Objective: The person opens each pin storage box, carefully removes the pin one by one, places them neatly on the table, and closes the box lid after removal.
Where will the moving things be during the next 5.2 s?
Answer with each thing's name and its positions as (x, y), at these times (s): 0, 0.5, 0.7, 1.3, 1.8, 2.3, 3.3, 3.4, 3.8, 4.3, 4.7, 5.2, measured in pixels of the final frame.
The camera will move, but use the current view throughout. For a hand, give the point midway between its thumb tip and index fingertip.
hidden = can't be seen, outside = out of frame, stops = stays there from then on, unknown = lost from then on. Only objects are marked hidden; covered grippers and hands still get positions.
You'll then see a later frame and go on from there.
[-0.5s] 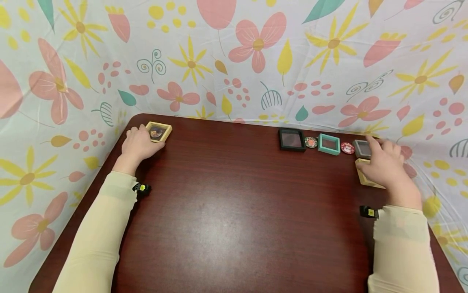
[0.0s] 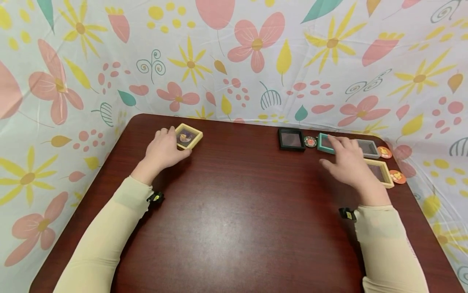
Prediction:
small yellow pin box with clear lid: (186, 138) (222, 160) (230, 172) (241, 188) (241, 191) (241, 194) (242, 204) stops
round blue picture pin: (185, 138) (220, 160) (229, 171) (240, 188) (240, 191) (241, 193) (243, 203) stops
left hand: (188, 138) (222, 160) (231, 171) (242, 189) (243, 195) (241, 195) (243, 200) (242, 202) (240, 208) stops
right hand: (332, 148) (289, 166) (276, 176) (262, 192) (257, 198) (257, 198) (257, 205) (258, 205) (257, 208) (257, 209) (257, 209) (258, 204)

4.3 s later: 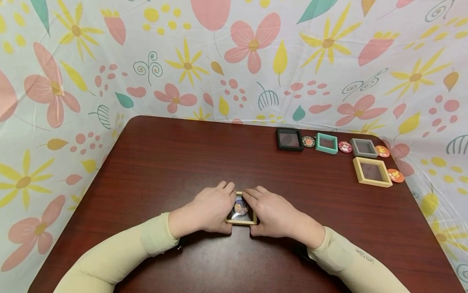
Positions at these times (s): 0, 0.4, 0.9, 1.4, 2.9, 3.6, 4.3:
small yellow pin box with clear lid: (241, 208) (242, 208) (242, 207) (244, 207) (243, 199) stops
left hand: (239, 210) (239, 210) (239, 207) (244, 204) (247, 195) stops
right hand: (256, 210) (256, 210) (256, 204) (260, 194) (264, 177) (266, 175) (247, 202)

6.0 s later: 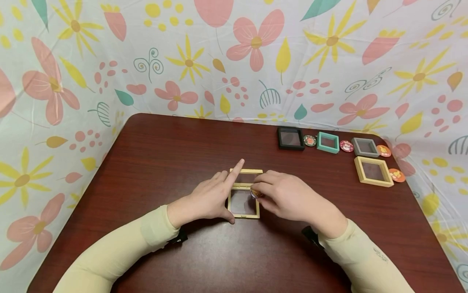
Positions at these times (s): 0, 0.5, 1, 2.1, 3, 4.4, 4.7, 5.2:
round blue picture pin: (256, 192) (289, 166) (321, 154) (340, 164) hidden (348, 166) stops
right hand: (264, 195) (296, 169) (328, 155) (346, 162) (337, 154) (263, 177) (262, 187) (259, 199)

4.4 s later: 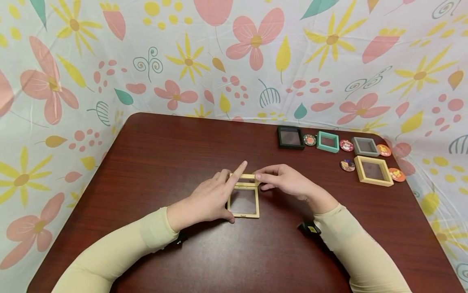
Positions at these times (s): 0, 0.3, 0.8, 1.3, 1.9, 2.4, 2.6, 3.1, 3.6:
small yellow pin box with clear lid: (244, 198) (244, 200) (244, 200) (243, 200) (244, 201) (244, 201) (244, 200) (255, 191) (284, 175)
left hand: (248, 194) (249, 195) (247, 197) (246, 200) (245, 201) (245, 202) (246, 201) (254, 193) (285, 181)
right hand: (263, 177) (261, 186) (258, 198) (257, 203) (256, 204) (255, 204) (252, 202) (266, 191) (295, 174)

